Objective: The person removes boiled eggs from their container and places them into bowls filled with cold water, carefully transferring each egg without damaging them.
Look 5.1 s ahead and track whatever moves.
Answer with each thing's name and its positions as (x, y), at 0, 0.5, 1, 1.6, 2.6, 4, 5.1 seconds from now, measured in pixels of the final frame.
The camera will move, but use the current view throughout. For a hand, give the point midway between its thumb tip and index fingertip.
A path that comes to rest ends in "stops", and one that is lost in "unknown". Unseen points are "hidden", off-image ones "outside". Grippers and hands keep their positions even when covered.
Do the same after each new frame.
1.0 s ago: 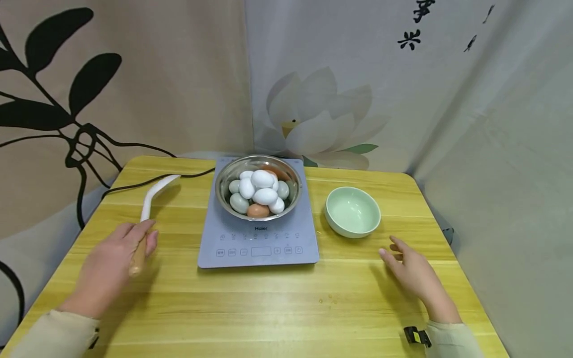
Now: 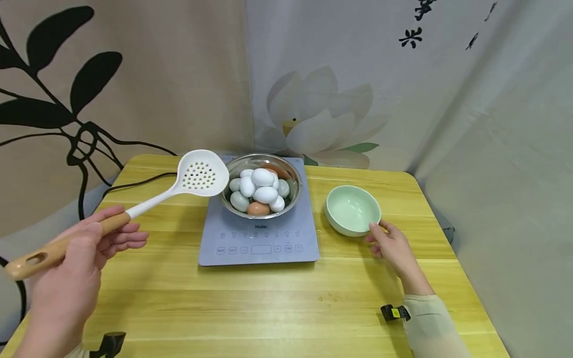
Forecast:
white slotted spoon with wooden handle: (150, 203) (178, 191) (197, 176) (214, 168) (255, 167) (235, 171) (288, 184)
white egg: (262, 177) (262, 177) (262, 177) (270, 178) (286, 189) (284, 182) (340, 187)
left hand: (111, 211) (146, 190) (176, 176) (192, 159) (247, 172) (202, 156) (257, 175)

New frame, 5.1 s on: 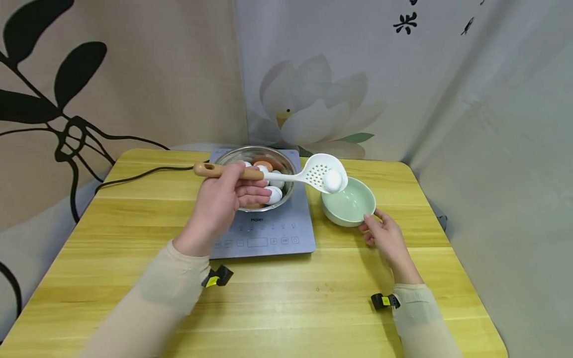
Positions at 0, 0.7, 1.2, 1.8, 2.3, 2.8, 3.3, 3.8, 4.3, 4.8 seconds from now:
white slotted spoon with wooden handle: (281, 177) (313, 194) (322, 192) (319, 183) (240, 163) (197, 180) (183, 183) (180, 179) (203, 172) (223, 175)
white egg: (332, 180) (348, 204) (339, 204) stops
left hand: (249, 169) (300, 194) (311, 197) (307, 203) (210, 182) (160, 195) (150, 198) (159, 202) (192, 194) (219, 195)

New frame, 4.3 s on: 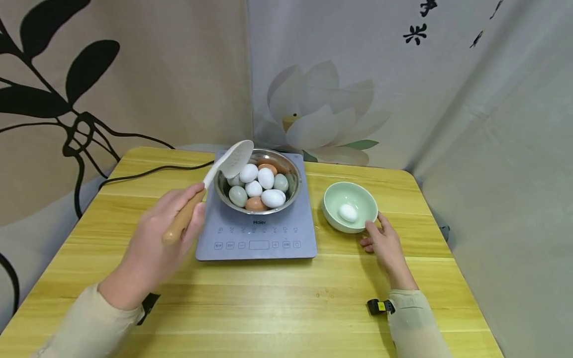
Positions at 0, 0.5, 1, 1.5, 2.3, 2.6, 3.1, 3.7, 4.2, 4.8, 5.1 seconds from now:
white slotted spoon with wooden handle: (211, 174) (231, 177) (219, 181) (200, 182) (188, 181) (197, 186) (189, 190) (196, 197) (203, 195) (210, 202) (200, 196)
white egg: (249, 173) (250, 185) (250, 190) (251, 197) (256, 198) (256, 199) (257, 199) stops
left hand: (199, 195) (226, 197) (206, 198) (177, 177) (154, 173) (162, 192) (153, 187) (161, 202) (171, 202) (177, 221) (167, 202)

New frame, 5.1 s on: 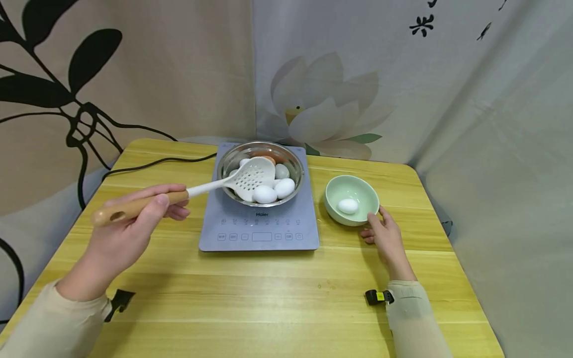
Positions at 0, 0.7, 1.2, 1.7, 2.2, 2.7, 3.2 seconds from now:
white slotted spoon with wooden handle: (205, 188) (207, 189) (209, 193) (212, 181) (197, 188) (197, 186) (223, 181)
white egg: (264, 194) (271, 192) (271, 191) (268, 186) (258, 187) (262, 182) (285, 180)
left hand: (172, 194) (175, 182) (181, 187) (185, 168) (163, 177) (155, 177) (184, 171)

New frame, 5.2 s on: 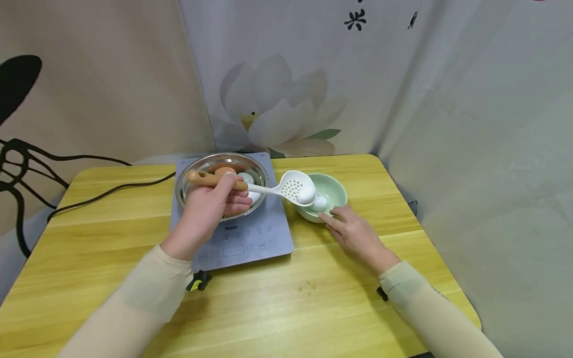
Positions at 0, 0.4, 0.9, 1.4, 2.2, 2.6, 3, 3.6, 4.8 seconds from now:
white slotted spoon with wooden handle: (261, 189) (269, 186) (280, 179) (291, 183) (240, 181) (177, 187) (177, 196) (182, 192) (183, 201)
left hand: (237, 179) (248, 176) (265, 178) (284, 189) (218, 192) (153, 203) (149, 210) (151, 191) (149, 199)
right hand: (317, 222) (318, 222) (317, 221) (318, 221) (321, 220) (321, 221) (321, 220) (327, 209) (322, 201)

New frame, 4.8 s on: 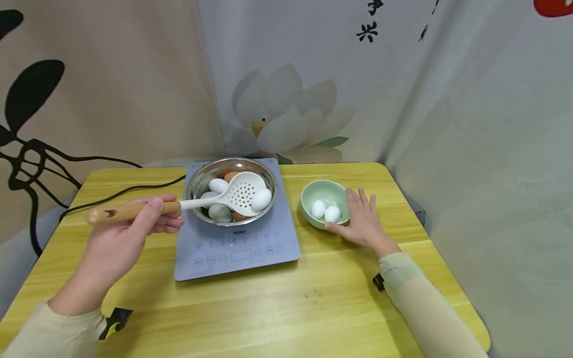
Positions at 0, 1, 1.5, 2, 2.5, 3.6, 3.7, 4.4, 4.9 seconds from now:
white slotted spoon with wooden handle: (199, 203) (198, 201) (191, 205) (231, 182) (271, 180) (302, 180) (305, 179) (225, 174) (178, 184)
white egg: (261, 200) (260, 198) (255, 193) (295, 177) (318, 186) (333, 203) stops
left hand: (166, 200) (166, 196) (154, 199) (197, 174) (247, 167) (291, 176) (293, 178) (205, 187) (155, 198)

